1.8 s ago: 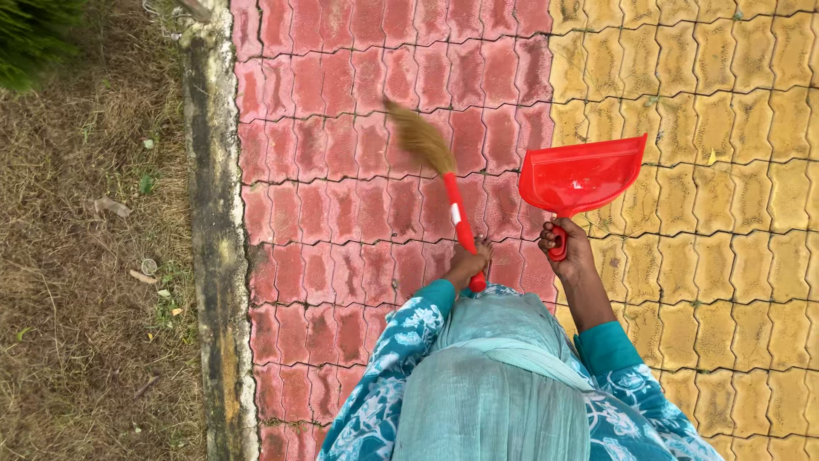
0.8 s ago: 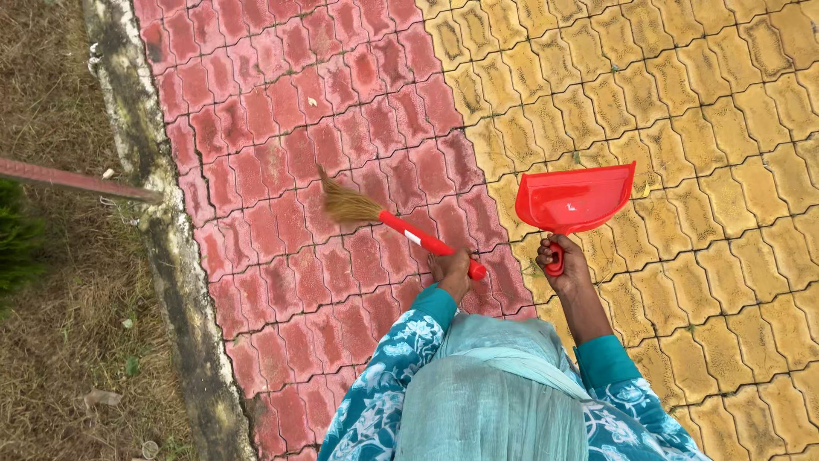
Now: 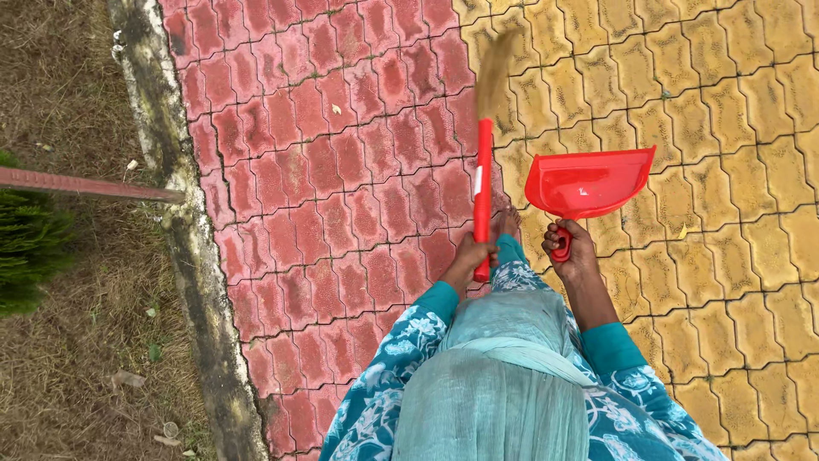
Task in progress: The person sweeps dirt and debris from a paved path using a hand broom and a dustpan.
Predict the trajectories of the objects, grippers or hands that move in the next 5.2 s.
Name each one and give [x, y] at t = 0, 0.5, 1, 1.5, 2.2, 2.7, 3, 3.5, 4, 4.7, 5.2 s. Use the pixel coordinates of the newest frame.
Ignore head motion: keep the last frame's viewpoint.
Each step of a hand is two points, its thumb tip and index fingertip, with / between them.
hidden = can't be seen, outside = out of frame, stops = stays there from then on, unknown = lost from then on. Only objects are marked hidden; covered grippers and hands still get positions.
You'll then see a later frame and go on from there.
grass hand broom with red handle: [485, 143] [441, 143] [530, 97] [338, 138] [424, 50] [293, 62] [359, 18] outside outside outside outside
red plastic dustpan: [586, 186] [617, 87] [590, 46] [506, 18] outside outside outside outside outside outside outside
left hand: [503, 248]/[496, 240] [487, 191]/[486, 191] [525, 174]/[512, 164] [424, 145]/[412, 153] [433, 117]/[424, 105] [368, 82]/[358, 90] [402, 68]/[397, 73] [388, 2]/[383, 2] outside outside outside
right hand: [564, 221]/[560, 223] [596, 129]/[595, 131] [579, 88]/[577, 91] [501, 64]/[501, 66] [459, 33]/[458, 35] outside outside outside outside outside outside

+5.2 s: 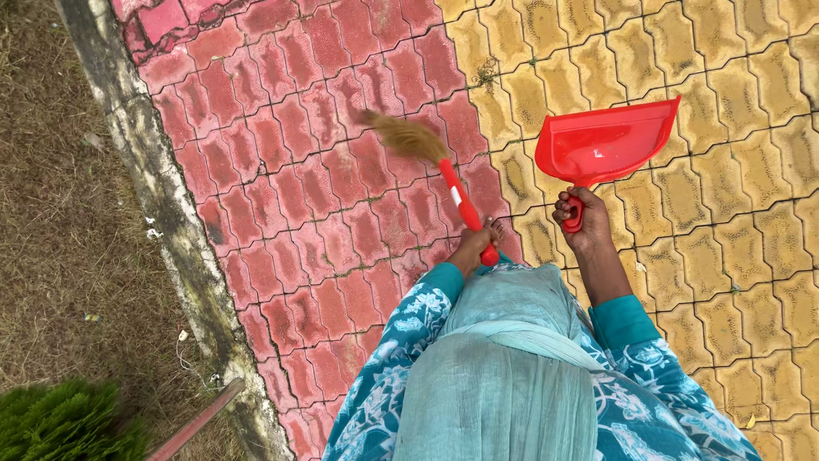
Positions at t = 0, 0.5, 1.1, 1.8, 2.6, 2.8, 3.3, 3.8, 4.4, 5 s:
grass hand broom with red handle: [448, 173] [569, 148] [436, 58] outside outside outside outside outside outside outside
red plastic dustpan: [601, 149] [646, 114] [650, 18] outside outside outside outside outside outside outside
left hand: [497, 226]/[497, 230] [541, 212]/[534, 198] [504, 103]/[499, 102] [582, 63]/[571, 56] [618, 1]/[610, 4] outside outside outside outside outside
right hand: [574, 189]/[574, 190] [612, 155]/[610, 156] [614, 64]/[612, 66] outside/[662, 0] outside outside outside outside outside outside

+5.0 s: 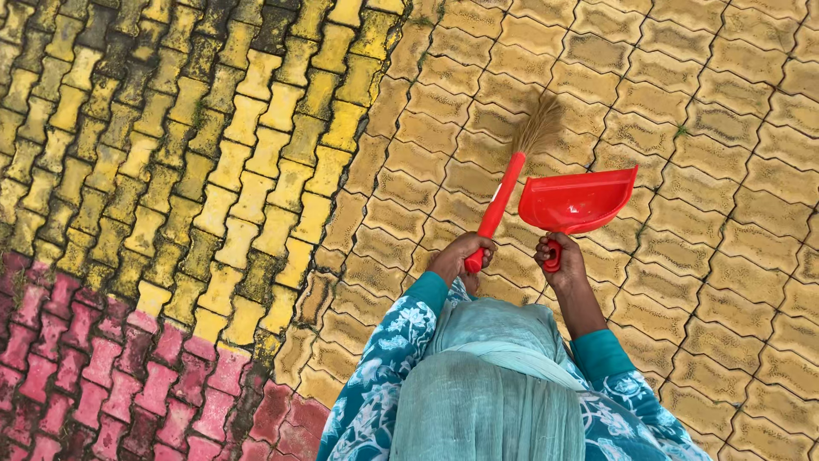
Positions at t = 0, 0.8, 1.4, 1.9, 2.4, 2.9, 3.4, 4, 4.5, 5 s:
grass hand broom with red handle: [512, 173] [472, 92] outside outside outside outside outside outside outside outside
red plastic dustpan: [575, 205] [607, 95] [610, 3] outside outside outside outside outside outside outside
left hand: [497, 245]/[493, 246] [517, 149]/[513, 150] [523, 55]/[522, 59] [571, 31]/[567, 30] outside outside outside outside outside outside
right hand: [552, 235]/[551, 234] [578, 130]/[577, 130] [586, 39]/[583, 42] outside outside outside outside outside outside outside

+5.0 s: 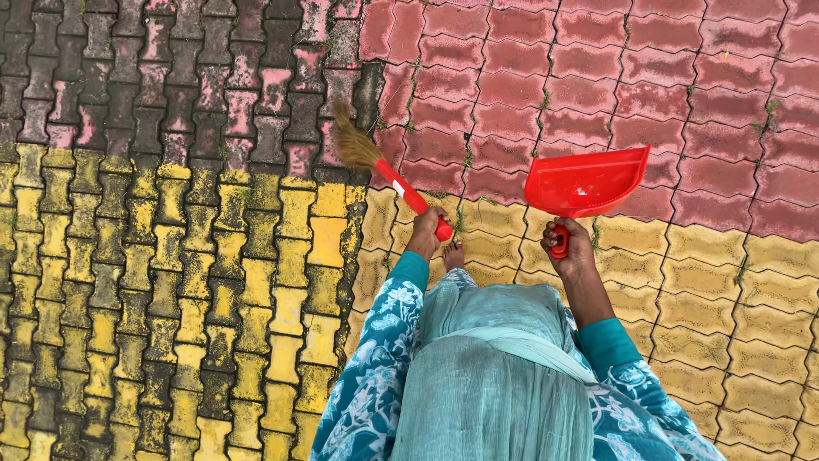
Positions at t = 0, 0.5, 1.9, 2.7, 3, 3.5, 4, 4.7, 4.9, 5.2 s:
grass hand broom with red handle: [386, 173] [511, 82] outside outside outside outside outside outside outside outside
red plastic dustpan: [584, 186] [570, 113] outside outside outside outside outside outside outside outside
left hand: [439, 209]/[440, 211] [482, 183]/[479, 179] [555, 4]/[551, 6] outside outside outside outside outside outside outside
right hand: [559, 220]/[558, 220] [551, 147]/[547, 148] outside outside outside outside outside outside outside outside

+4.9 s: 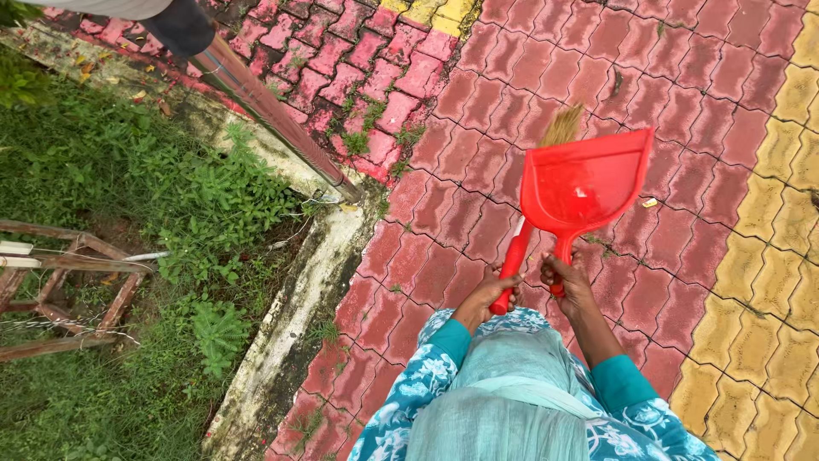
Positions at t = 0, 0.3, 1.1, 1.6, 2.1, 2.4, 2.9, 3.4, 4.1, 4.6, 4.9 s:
grass hand broom with red handle: [525, 224] [519, 240] [557, 206] [508, 140] [537, 91] [584, 26] [522, 46] outside outside outside outside
red plastic dustpan: [582, 187] [497, 208] [518, 162] [475, 83] [429, 53] [445, 24] outside outside outside outside outside
left hand: [523, 280]/[519, 279] [523, 241]/[524, 266] [592, 207]/[594, 215] [498, 144]/[495, 143] [463, 90]/[460, 91] [476, 58]/[474, 67] [517, 6]/[516, 10] outside outside outside outside
right hand: [550, 256]/[559, 251] [527, 238]/[516, 255] [556, 223]/[547, 227] [507, 176]/[508, 166] [533, 116]/[529, 122] [539, 71]/[540, 75] [523, 44]/[519, 53] outside outside outside outside

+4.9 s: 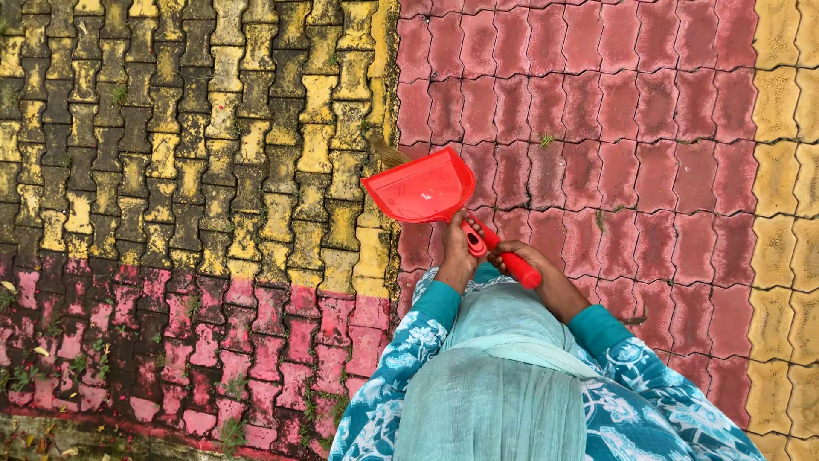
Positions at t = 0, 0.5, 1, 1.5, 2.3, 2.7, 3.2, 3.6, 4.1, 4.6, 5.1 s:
grass hand broom with red handle: [481, 232] [628, 131] [493, 99] outside outside outside outside outside outside outside outside
red plastic dustpan: [424, 190] [451, 132] [460, 6] outside outside outside outside outside outside outside outside
left hand: [463, 208]/[468, 216] [490, 154]/[491, 160] [496, 42]/[496, 47] outside outside outside outside outside outside outside outside
right hand: [495, 245]/[487, 250] [575, 170]/[577, 171] [493, 112]/[487, 123] [583, 18]/[585, 23] outside outside outside outside outside outside outside

